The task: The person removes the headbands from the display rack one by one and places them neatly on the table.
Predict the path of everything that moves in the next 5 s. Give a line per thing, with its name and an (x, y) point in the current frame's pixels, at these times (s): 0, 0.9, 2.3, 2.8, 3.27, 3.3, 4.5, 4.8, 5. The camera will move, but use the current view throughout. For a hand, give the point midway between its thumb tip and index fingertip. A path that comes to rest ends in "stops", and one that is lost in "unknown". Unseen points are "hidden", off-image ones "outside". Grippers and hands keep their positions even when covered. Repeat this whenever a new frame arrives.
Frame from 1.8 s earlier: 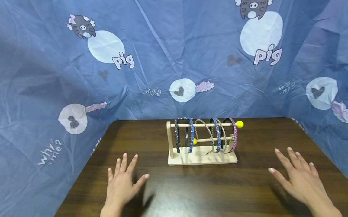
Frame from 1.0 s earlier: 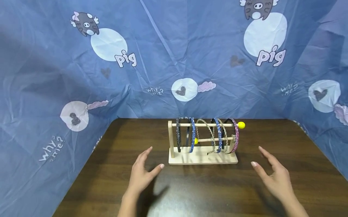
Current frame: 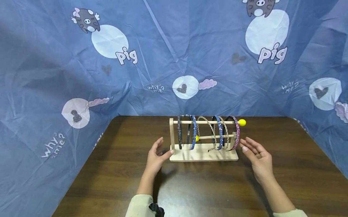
pink beaded headband: (234, 131) (235, 131) (246, 118) (256, 115) (260, 120) (260, 120) (252, 129) (252, 131) (250, 133)
left hand: (166, 142) (178, 146) (178, 150) stops
right hand: (239, 141) (230, 140) (244, 129) (251, 126) (249, 131) (248, 130) (242, 135) (241, 137) (238, 138)

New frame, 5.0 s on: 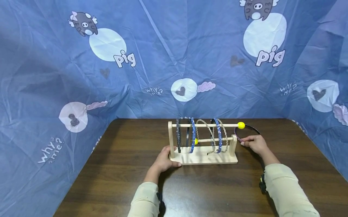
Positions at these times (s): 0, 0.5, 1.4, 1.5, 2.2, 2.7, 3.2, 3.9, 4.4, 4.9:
beige braided headband: (223, 136) (223, 136) (223, 136) (223, 136) (223, 136) (223, 136) (223, 135) (225, 132) (233, 130) (243, 126)
right hand: (237, 140) (237, 141) (239, 136) (238, 136) (237, 140) (231, 141) (222, 143) (224, 142) (232, 139) (242, 134)

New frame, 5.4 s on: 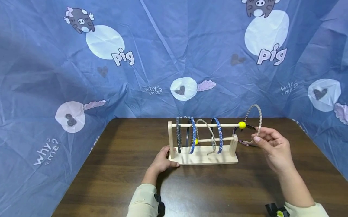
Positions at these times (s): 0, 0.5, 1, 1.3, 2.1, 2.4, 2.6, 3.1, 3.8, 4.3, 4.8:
beige braided headband: (252, 125) (260, 129) (281, 134) (286, 137) (291, 139) (290, 139) (289, 139) (286, 142) stops
right hand: (251, 133) (256, 135) (263, 136) (265, 139) (266, 139) (266, 139) (265, 139) (263, 140) (266, 136) (256, 135) (246, 138)

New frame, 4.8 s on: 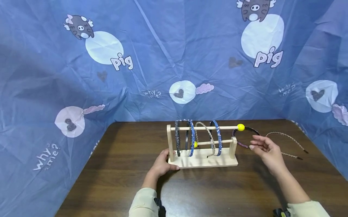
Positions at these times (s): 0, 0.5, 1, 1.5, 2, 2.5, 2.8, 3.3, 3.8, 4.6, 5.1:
blue beaded headband: (216, 137) (216, 137) (216, 137) (216, 137) (217, 137) (219, 135) (223, 133) (233, 127) (243, 123) (263, 129) (261, 140)
right hand: (245, 140) (236, 143) (225, 146) (215, 149) (214, 151) (217, 151) (220, 148) (229, 143) (238, 140) (251, 145) (251, 151)

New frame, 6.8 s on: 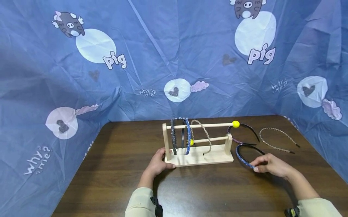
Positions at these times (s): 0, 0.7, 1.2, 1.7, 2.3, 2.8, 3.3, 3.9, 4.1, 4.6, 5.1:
beige braided headband: (201, 137) (201, 137) (201, 137) (201, 137) (201, 137) (202, 137) (204, 137) (219, 126) (224, 124) (235, 119) (249, 119)
right hand: (246, 165) (243, 164) (234, 155) (221, 149) (210, 147) (206, 148) (207, 147) (219, 140) (224, 137) (233, 134) (244, 134)

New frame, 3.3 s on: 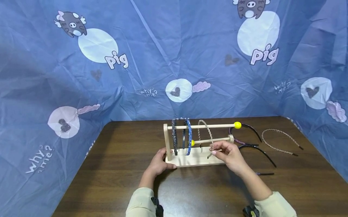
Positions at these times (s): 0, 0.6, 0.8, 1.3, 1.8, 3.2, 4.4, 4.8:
beige braided headband: (206, 137) (220, 127) (225, 125) (237, 120) (251, 120) (289, 152) (289, 168) (291, 169)
right hand: (209, 148) (221, 141) (225, 138) (235, 135) (246, 135) (266, 156) (278, 175) (279, 171)

